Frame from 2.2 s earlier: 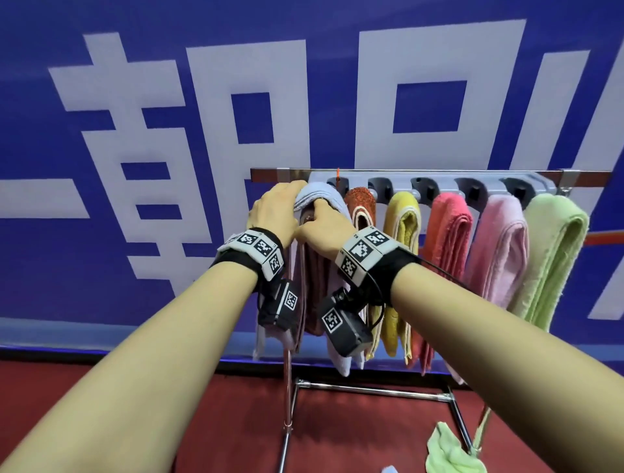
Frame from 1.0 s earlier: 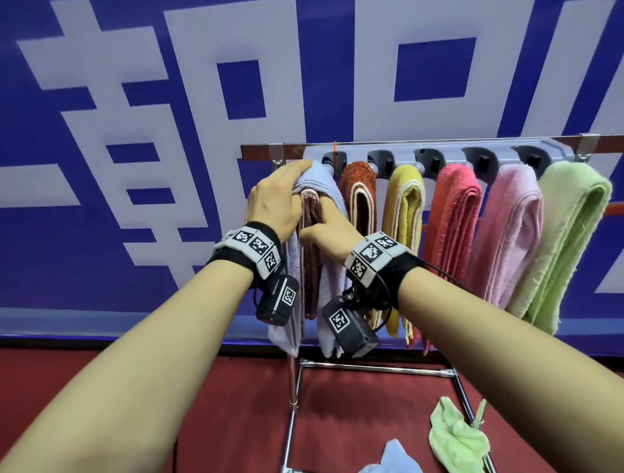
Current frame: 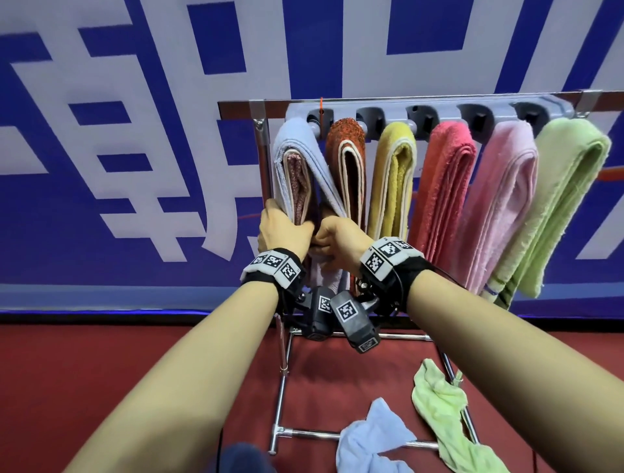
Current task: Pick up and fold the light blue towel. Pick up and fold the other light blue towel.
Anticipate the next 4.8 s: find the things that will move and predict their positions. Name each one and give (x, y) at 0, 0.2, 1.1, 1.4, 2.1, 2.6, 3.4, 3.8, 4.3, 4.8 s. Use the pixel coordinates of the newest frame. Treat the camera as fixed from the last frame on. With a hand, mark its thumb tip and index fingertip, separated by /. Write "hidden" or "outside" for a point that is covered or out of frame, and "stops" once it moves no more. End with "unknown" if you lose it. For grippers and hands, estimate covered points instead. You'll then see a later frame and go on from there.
light blue towel: (314, 171) (315, 176) (312, 186) (311, 191) (313, 199) (327, 218) (331, 258) stops
left hand: (307, 223)/(284, 211) (299, 232)/(284, 225) (279, 240)/(265, 231) (289, 246)/(262, 232) (291, 256)/(271, 241) (328, 318)/(312, 310) (369, 438)/(368, 440) (372, 472)/outside outside (364, 439)/(366, 434)
right hand: (314, 238)/(317, 237) (310, 237)/(314, 241) (323, 260)/(331, 234) (321, 270)/(326, 244) (319, 259)/(327, 219) (335, 318)/(335, 290) (427, 447)/(429, 452) outside outside (385, 444)/(371, 430)

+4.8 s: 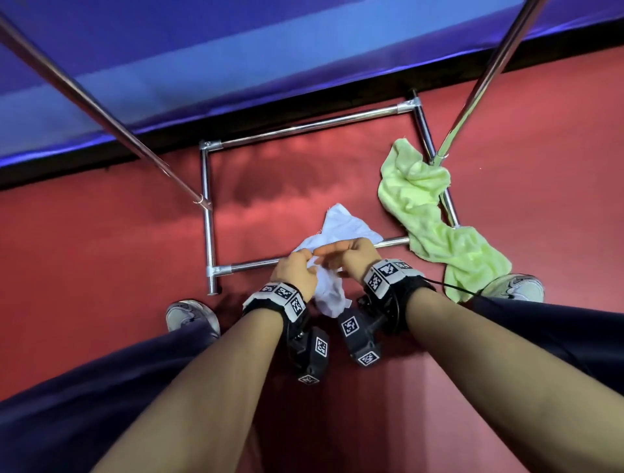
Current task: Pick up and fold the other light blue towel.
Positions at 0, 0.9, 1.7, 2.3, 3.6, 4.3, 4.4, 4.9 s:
light blue towel: (329, 263) (284, 243) (350, 444) (325, 392) (313, 278) (325, 293) (326, 295) (320, 299)
left hand: (310, 266)/(314, 257) (66, 31)/(95, 157) (267, 395)/(296, 326) (114, 398)/(121, 441) (198, 255)/(193, 286) (294, 279)/(307, 253) (296, 280)/(304, 253) (299, 271)/(299, 254)
right hand: (337, 266)/(316, 256) (354, 313)/(371, 338) unknown

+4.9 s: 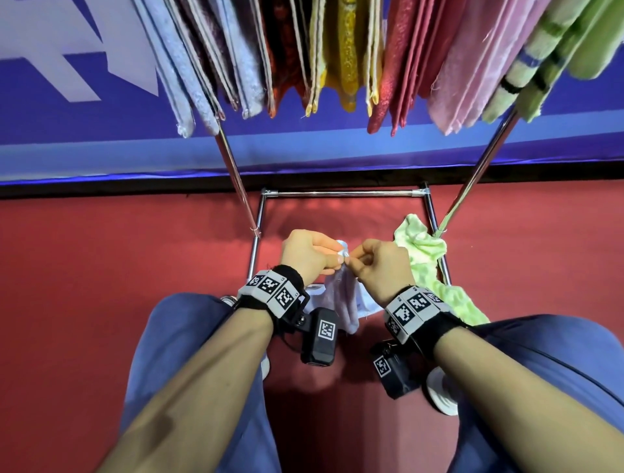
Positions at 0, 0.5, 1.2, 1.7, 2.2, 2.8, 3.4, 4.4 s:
light blue towel: (344, 293) (344, 294) (338, 298) (343, 285) (349, 277) (403, 217) (387, 291) (355, 293)
left hand: (339, 264)/(342, 252) (346, 256)/(345, 252) (340, 265)/(348, 246) (328, 247)/(339, 230) (300, 247)/(310, 236) (306, 71)/(326, 43) (318, 160)/(323, 137) (331, 270)/(357, 247)
right hand: (348, 261)/(350, 265) (350, 263)/(347, 265) (356, 271)/(349, 248) (375, 282)/(370, 282) (389, 235)/(390, 239) (566, 29)/(557, 33) (505, 118)/(500, 134) (391, 232)/(396, 237)

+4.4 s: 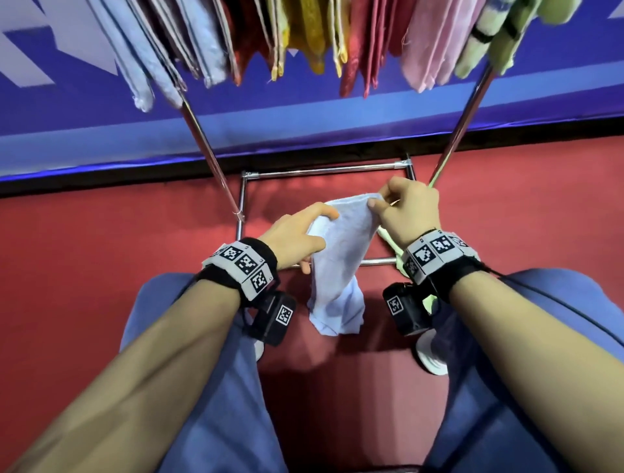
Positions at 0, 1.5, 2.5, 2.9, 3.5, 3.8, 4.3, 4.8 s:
light blue towel: (339, 263) (336, 285) (335, 285) (335, 285) (336, 287) (336, 286) (336, 282) (355, 266)
left hand: (314, 243)/(338, 217) (317, 258)/(328, 225) (318, 239)/(336, 233) (319, 235)/(331, 234) (318, 236)/(334, 238) (320, 238)/(331, 240) (317, 240)/(324, 236) (325, 118)/(341, 99)
right hand: (371, 200)/(377, 205) (325, 255)/(337, 249) (334, 244)/(335, 246) (333, 246)/(335, 247) (324, 256)/(338, 244) (332, 248)/(342, 241) (354, 231)/(360, 225) (407, 96)/(404, 93)

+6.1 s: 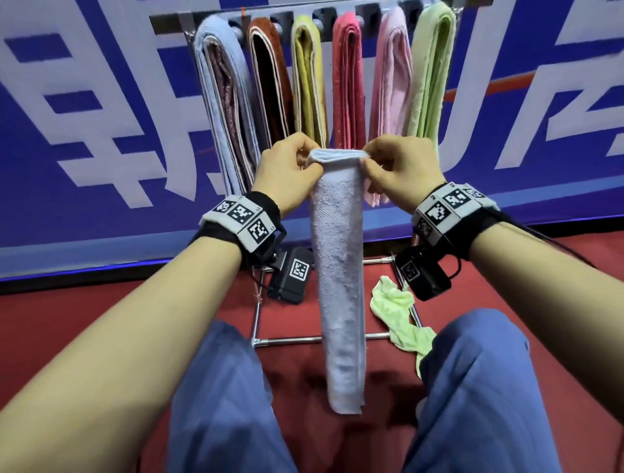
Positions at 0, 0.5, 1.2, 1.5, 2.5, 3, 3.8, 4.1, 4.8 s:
light blue towel: (339, 273) (338, 274) (329, 271) (329, 290) (330, 232) (320, 233) (332, 293) (336, 296) (333, 305)
left hand: (317, 167)/(322, 162) (343, 199)/(337, 195) (329, 161)/(330, 154) (329, 204)/(327, 190) (328, 267)/(312, 243) (303, 247)/(304, 237) (316, 252)/(320, 240) (315, 267)/(321, 254) (312, 251)/(317, 242)
right hand: (362, 156)/(361, 160) (353, 182)/(350, 180) (335, 278)/(340, 281) (324, 294)/(347, 295) (339, 226)/(335, 230) (346, 245)/(341, 248) (327, 246)/(339, 241) (340, 245)/(347, 238) (325, 265)/(337, 260)

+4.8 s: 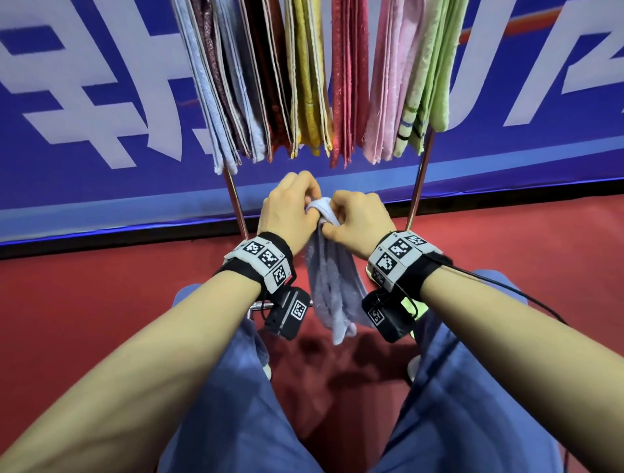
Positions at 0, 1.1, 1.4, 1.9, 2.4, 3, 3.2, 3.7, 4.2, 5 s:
light blue towel: (331, 268) (341, 267) (347, 265) (337, 281) (335, 282) (338, 275) (327, 272) (335, 282) (339, 258) (337, 265)
left hand: (309, 210)/(315, 201) (314, 225)/(316, 217) (322, 225)/(324, 216) (332, 223)/(335, 212) (337, 231)/(335, 221) (323, 208)/(318, 222) (313, 202)/(308, 219) (305, 234)/(299, 228) (355, 258)/(343, 253) (322, 259)/(320, 249)
right hand: (323, 226)/(336, 220) (338, 220)/(337, 216) (345, 206)/(343, 195) (334, 241)/(342, 230) (337, 231)/(340, 224) (339, 219)/(339, 217) (339, 228)/(337, 222) (338, 226)/(342, 223) (338, 191)/(351, 199) (340, 184)/(351, 192)

